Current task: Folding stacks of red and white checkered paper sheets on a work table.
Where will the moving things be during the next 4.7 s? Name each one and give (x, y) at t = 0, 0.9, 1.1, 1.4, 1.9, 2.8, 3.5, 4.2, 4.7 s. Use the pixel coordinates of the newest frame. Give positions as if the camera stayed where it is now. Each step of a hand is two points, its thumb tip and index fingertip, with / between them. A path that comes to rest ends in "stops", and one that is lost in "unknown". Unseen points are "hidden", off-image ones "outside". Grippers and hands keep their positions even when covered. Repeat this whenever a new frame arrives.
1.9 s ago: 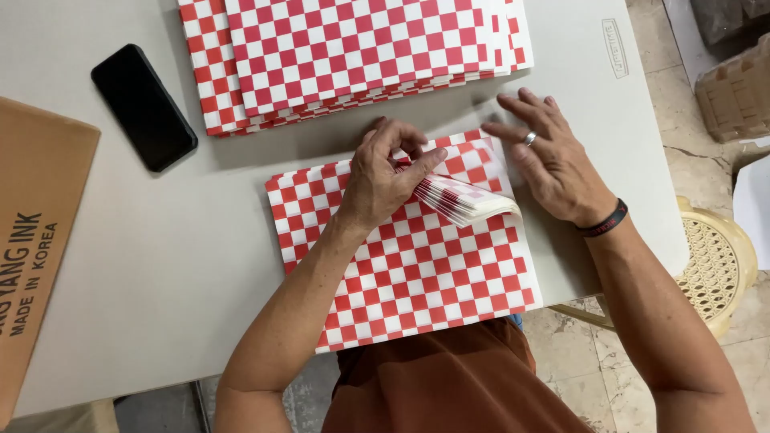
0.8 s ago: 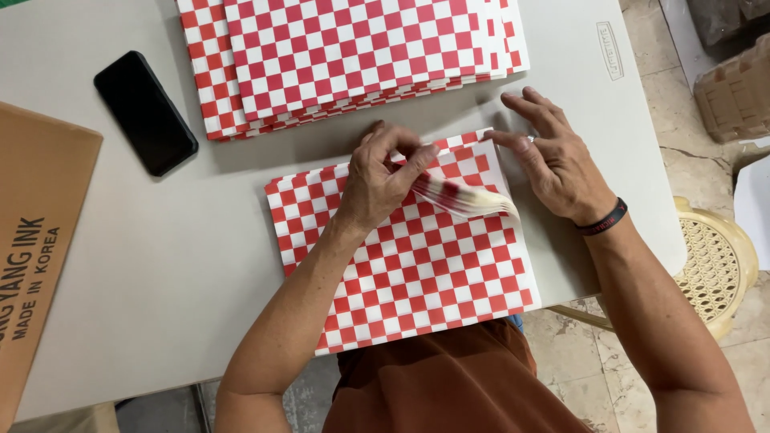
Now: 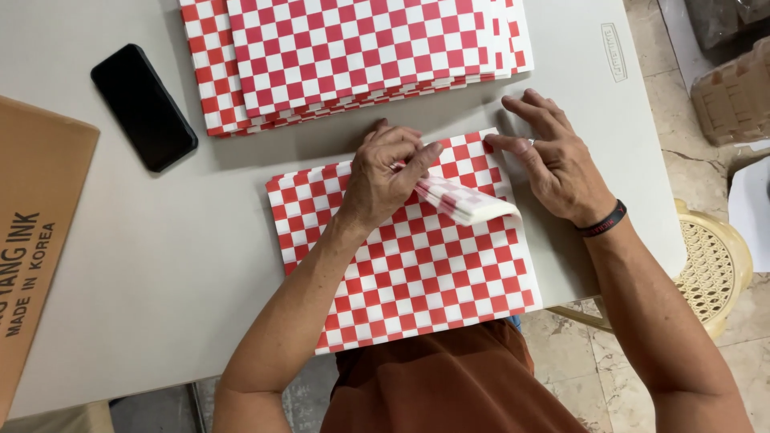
left hand: (442, 150)/(422, 177) (442, 150)/(421, 173) (442, 153)/(420, 173) (444, 157)/(429, 145) (444, 154)/(420, 173) (443, 154)/(425, 139) (439, 144)/(419, 168) (436, 146)/(418, 173) (438, 148)/(413, 167)
right hand: (516, 144)/(488, 140) (508, 147)/(483, 140) (497, 155)/(471, 142) (525, 140)/(492, 129) (496, 158)/(469, 146) (527, 140)/(487, 134) (516, 143)/(484, 137) (514, 144)/(483, 138) (501, 154)/(471, 139)

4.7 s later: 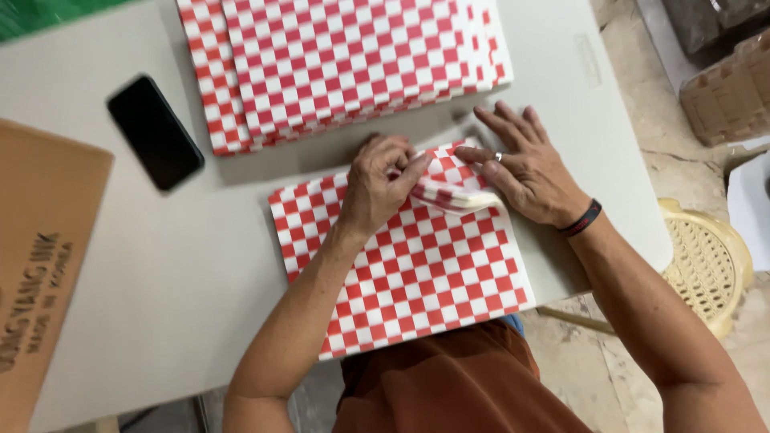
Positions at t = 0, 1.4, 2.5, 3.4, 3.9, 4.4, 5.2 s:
stack of red and white checkered sheets: (403, 255) (409, 274) (407, 268) (417, 268) (425, 264) (415, 284) (449, 255)
left hand: (427, 159)/(406, 178) (436, 186)/(419, 187) (426, 189)/(443, 173) (301, 316)/(299, 299) (321, 289)/(312, 261) (305, 299)/(312, 294) (312, 290)/(301, 278)
right hand: (485, 162)/(458, 150) (473, 177)/(474, 184) (486, 222)/(480, 209) (531, 254)/(527, 234) (564, 255)/(555, 244) (546, 292)/(540, 246) (538, 231)/(534, 224)

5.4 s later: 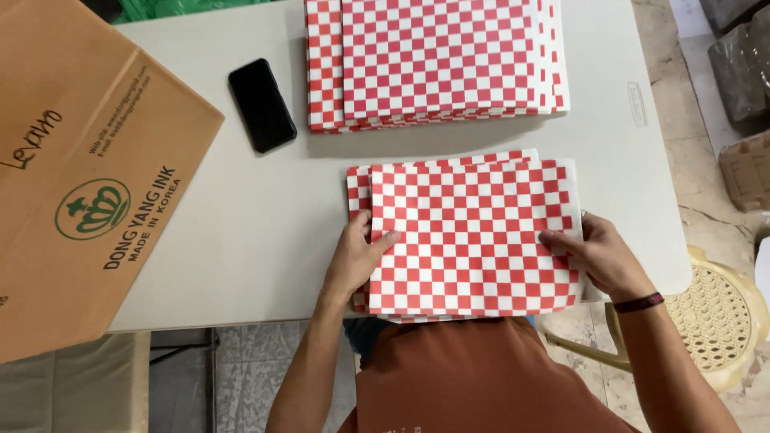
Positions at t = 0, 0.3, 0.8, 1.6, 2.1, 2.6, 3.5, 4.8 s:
stack of red and white checkered sheets: (473, 238) (475, 236) (474, 244) (475, 279) (477, 257) (476, 234) stops
left hand: (399, 232)/(388, 223) (388, 227)/(388, 219) (398, 239)/(393, 224) (373, 252)/(375, 247) (395, 234)/(392, 234) (375, 231)/(385, 233) (286, 246)/(270, 252) (396, 227)/(368, 186)
right hand: (544, 234)/(547, 226) (547, 218)/(544, 221) (548, 233)/(571, 251) (558, 275)/(545, 246) (544, 232)/(538, 215) (543, 223)/(538, 231) (556, 220)/(560, 222) (544, 218)/(549, 223)

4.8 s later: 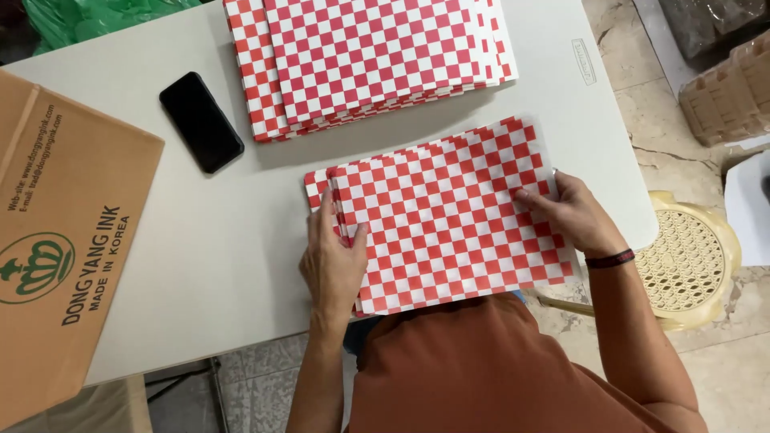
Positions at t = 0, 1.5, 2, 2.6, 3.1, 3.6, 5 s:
stack of red and white checkered sheets: (448, 219) (457, 198) (446, 220) (441, 205) (415, 201) (367, 12) (345, 31)
left hand: (361, 226)/(325, 189) (342, 253)/(340, 240) (345, 246)/(335, 236) (343, 241)/(336, 236) (335, 244)/(318, 228) (239, 87)/(227, 60) (247, 57)/(245, 58)
right hand: (508, 193)/(515, 197) (542, 196)/(546, 188) (541, 214)/(544, 206) (538, 201)/(539, 194) (522, 212)/(514, 184) (475, 5)/outside (438, 0)/(440, 12)

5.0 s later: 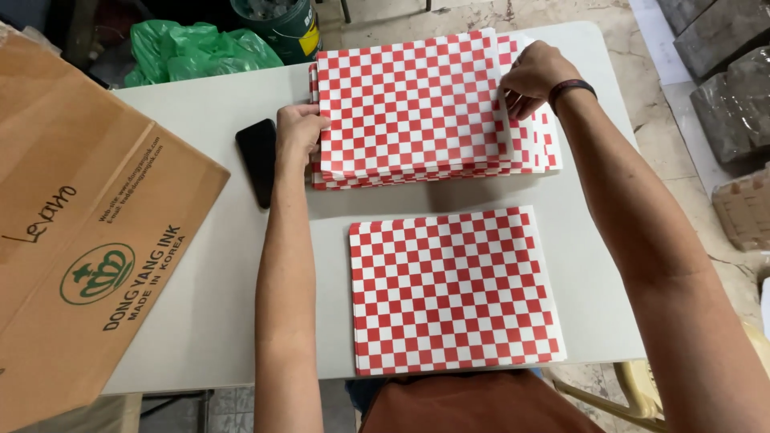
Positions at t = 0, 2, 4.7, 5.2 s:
stack of red and white checkered sheets: (455, 290) (455, 290) (455, 290) (491, 268)
left hand: (328, 115)/(325, 115) (171, 18)/(160, 15) (272, 71)/(280, 57) (426, 331)/(452, 291)
right hand: (504, 92)/(505, 102) (625, 159)/(616, 158) (571, 189)/(525, 171) outside/(675, 197)

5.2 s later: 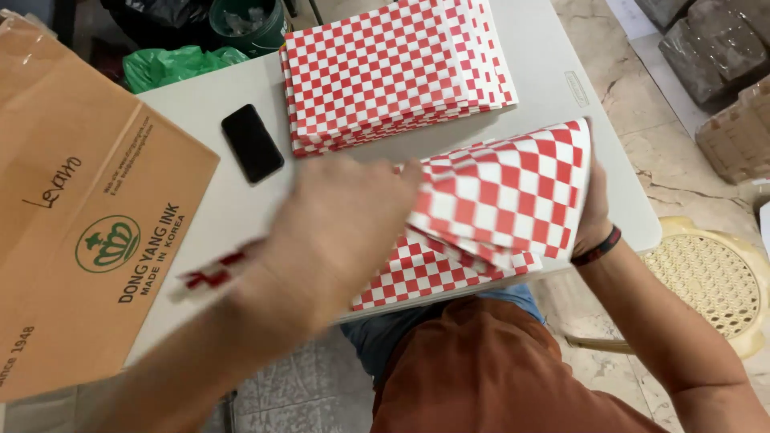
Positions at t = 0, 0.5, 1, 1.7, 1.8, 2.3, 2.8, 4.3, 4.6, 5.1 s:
stack of red and white checkered sheets: (463, 210) (466, 247) (470, 250) (462, 255) (458, 259) (454, 276) (461, 237) (455, 237) (447, 253) (413, 127)
left hand: (374, 219)/(396, 187) (503, 338)/(466, 270) (340, 269)/(324, 253) (346, 265)/(338, 252) (351, 269)/(341, 256) (340, 265)/(339, 255) (341, 257)/(323, 237) (417, 205)/(408, 161) (424, 214)/(421, 206) (299, 155)/(291, 124)
right hand: (634, 111)/(547, 54) (529, 202)/(527, 202) (506, 201)/(502, 195) (493, 201)/(491, 197) (491, 202)/(501, 199) (519, 239)/(511, 216) (492, 188)/(495, 178) (504, 195)/(501, 187) (499, 204)/(502, 188) (614, 204)/(517, 163)

